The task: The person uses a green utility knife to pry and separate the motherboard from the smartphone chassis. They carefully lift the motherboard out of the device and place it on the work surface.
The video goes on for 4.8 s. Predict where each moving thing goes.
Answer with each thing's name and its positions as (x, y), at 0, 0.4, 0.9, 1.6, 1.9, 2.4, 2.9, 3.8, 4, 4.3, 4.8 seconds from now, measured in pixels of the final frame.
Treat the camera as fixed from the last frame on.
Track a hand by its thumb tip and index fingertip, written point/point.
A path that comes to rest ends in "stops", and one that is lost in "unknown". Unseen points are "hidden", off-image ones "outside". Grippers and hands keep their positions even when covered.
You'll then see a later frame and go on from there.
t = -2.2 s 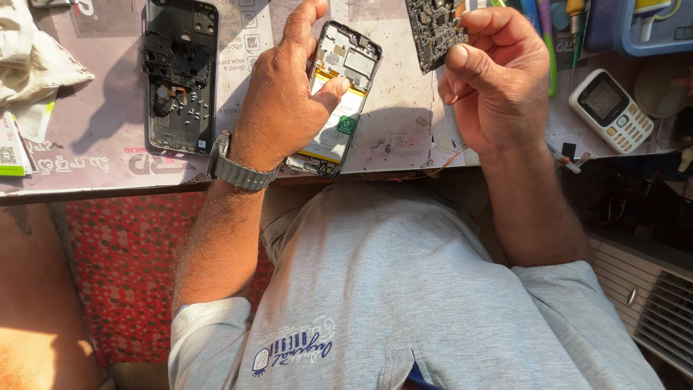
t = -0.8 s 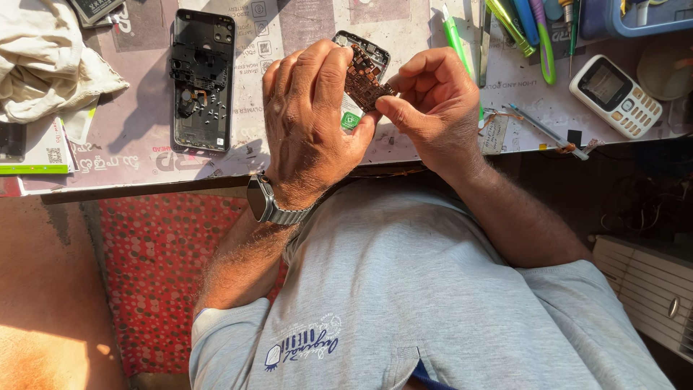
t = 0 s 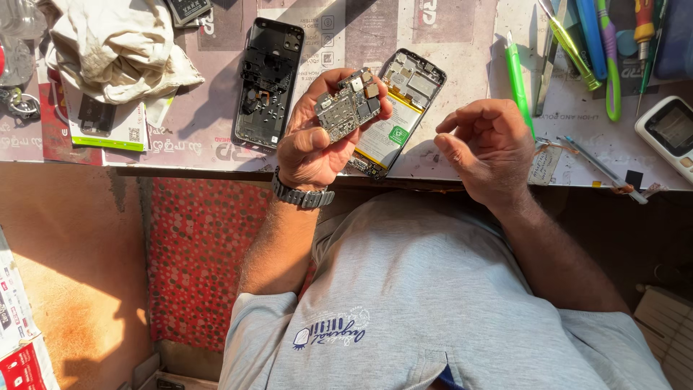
phone motherboard: (349, 105) (349, 116) (354, 112) (361, 114) (377, 122) (352, 88) (353, 68) (343, 80) stops
left hand: (320, 137)/(358, 76) (320, 149)/(358, 87) (324, 145)/(356, 90) (338, 148)/(363, 87) (353, 156)/(380, 100) (361, 134)/(354, 64) (339, 88)/(370, 28) (332, 120)/(332, 116) (331, 125)/(332, 120) (332, 124)/(333, 119) (333, 119)/(333, 115)
right hand: (440, 138)/(462, 116) (437, 136)/(456, 115) (435, 136)/(452, 117) (407, 184)/(424, 118) (400, 199)/(408, 111) (475, 182)/(505, 105) (495, 171)/(513, 102) (496, 159)/(485, 132) (500, 156)/(485, 135) stops

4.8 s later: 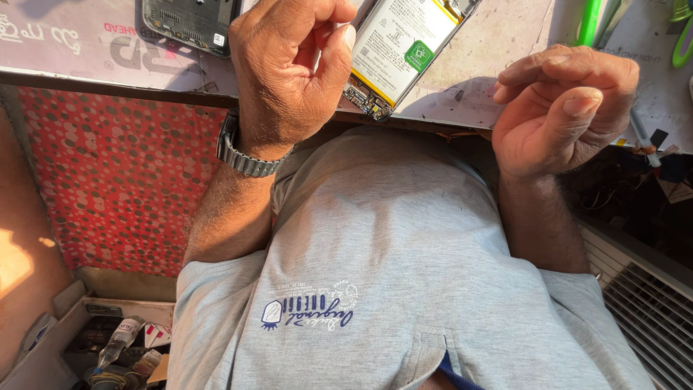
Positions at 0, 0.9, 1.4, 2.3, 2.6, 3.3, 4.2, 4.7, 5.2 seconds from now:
smartphone chassis with battery: (406, 38) (406, 38) (406, 38) (406, 38) (406, 38) (417, 12) outside outside outside
green utility knife: (589, 22) (589, 22) (589, 22) (589, 22) (589, 22) (589, 22) hidden hidden (625, 107)
left hand: (342, 17)/(346, 9) (344, 19)/(347, 8) (347, 22)/(351, 14) (352, 20)/(356, 10) (359, 25)/(358, 5) (425, 48)/outside (459, 17)/outside (436, 33)/outside (434, 33)/outside
right hand: (586, 108)/(563, 69) (581, 108)/(558, 69) (577, 108)/(556, 72) (578, 100)/(554, 71) (575, 99)/(553, 69) (562, 98)/(538, 69) (563, 3)/(577, 10) unknown

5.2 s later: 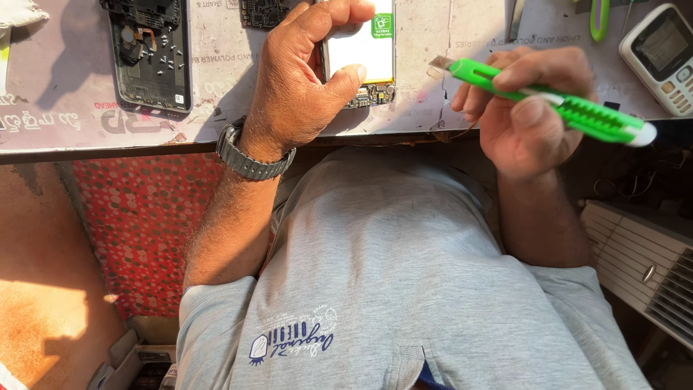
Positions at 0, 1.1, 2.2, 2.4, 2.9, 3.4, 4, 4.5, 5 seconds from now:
smartphone chassis with battery: (361, 27) (360, 28) (357, 26) (359, 27) (359, 29) (360, 29) (361, 28) (356, 9) (358, 13)
green utility knife: (547, 100) (575, 64) (499, 125) (498, 124) (496, 121) (495, 119) (493, 120) (475, 123) (498, 131)
left hand: (359, 67)/(362, 21) (361, 69)/(364, 25) (356, 72)/(361, 27) (354, 70)/(361, 26) (356, 71)/(358, 27) (355, 69)/(361, 40) (352, 66)/(362, 46) (364, 82)/(365, 24) (361, 78)/(361, 31)
right hand: (522, 94)/(515, 67) (575, 64)/(565, 39) (472, 106)/(492, 93) (471, 105)/(491, 93) (472, 103)/(488, 90) (472, 99)/(486, 88) (469, 100)/(484, 88) (440, 118)/(456, 113) (475, 135)/(494, 110)

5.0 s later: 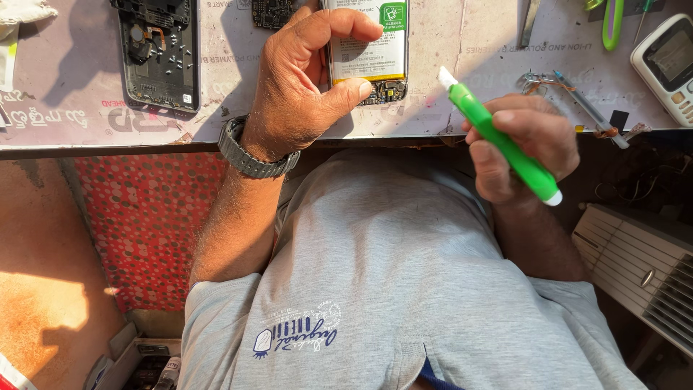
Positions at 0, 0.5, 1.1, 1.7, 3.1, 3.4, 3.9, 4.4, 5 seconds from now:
green utility knife: (501, 139) (463, 162) (447, 161) (445, 162) (438, 161) (448, 164) (445, 164) (456, 166) (467, 151)
left hand: (368, 85)/(369, 40) (363, 84)/(376, 44) (355, 83)/(381, 47) (358, 81)/(381, 45) (352, 79)/(376, 39) (352, 80)/(376, 41) (359, 88)/(377, 45) (357, 89)/(374, 45) (368, 90)/(376, 51)
right hand: (479, 142)/(498, 119) (437, 149)/(450, 138) (421, 152)/(430, 141) (417, 153)/(427, 141) (412, 156)/(421, 152) (415, 161)/(432, 146) (414, 158)/(431, 145) (423, 157)/(440, 146) (434, 142)/(452, 127)

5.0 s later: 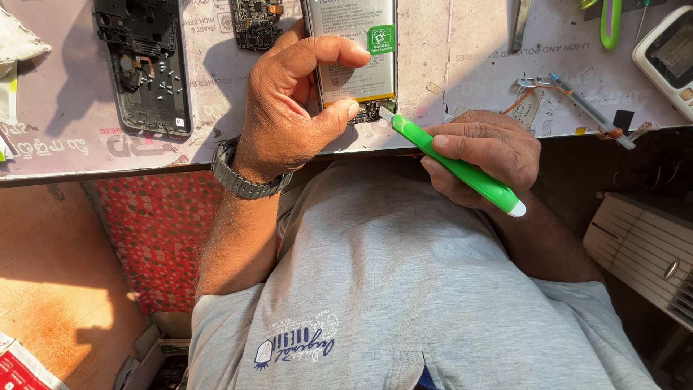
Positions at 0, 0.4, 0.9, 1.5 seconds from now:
green utility knife: (455, 163) (450, 167) (446, 174) (431, 166)
left hand: (353, 104)/(356, 67) (351, 102)/(355, 66) (334, 95)/(354, 57) (348, 91)/(356, 53)
right hand: (422, 153)/(437, 140) (420, 154)/(436, 145) (418, 162)/(428, 153) (401, 168)/(413, 147)

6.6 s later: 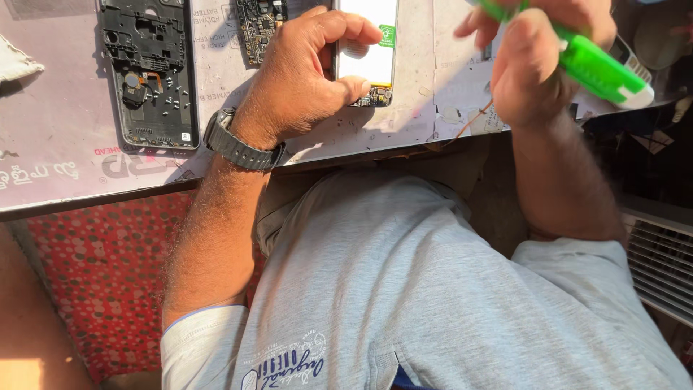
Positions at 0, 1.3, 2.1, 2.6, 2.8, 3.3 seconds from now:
smartphone chassis with battery: (365, 30) (347, 24) (367, 2) (361, 27) (361, 26) (357, 34)
green utility knife: (563, 46) (515, 83) (517, 58) stops
left hand: (362, 86)/(372, 37) (346, 73)/(349, 39) (353, 79)/(366, 44) (354, 72)/(367, 42) (345, 66)/(363, 39) (337, 58)/(360, 38)
right hand: (529, 8)/outside (473, 69)/(487, 55) (471, 46)/(502, 28) (481, 42)/(499, 26) (473, 47)/(499, 28) (475, 51)/(496, 32)

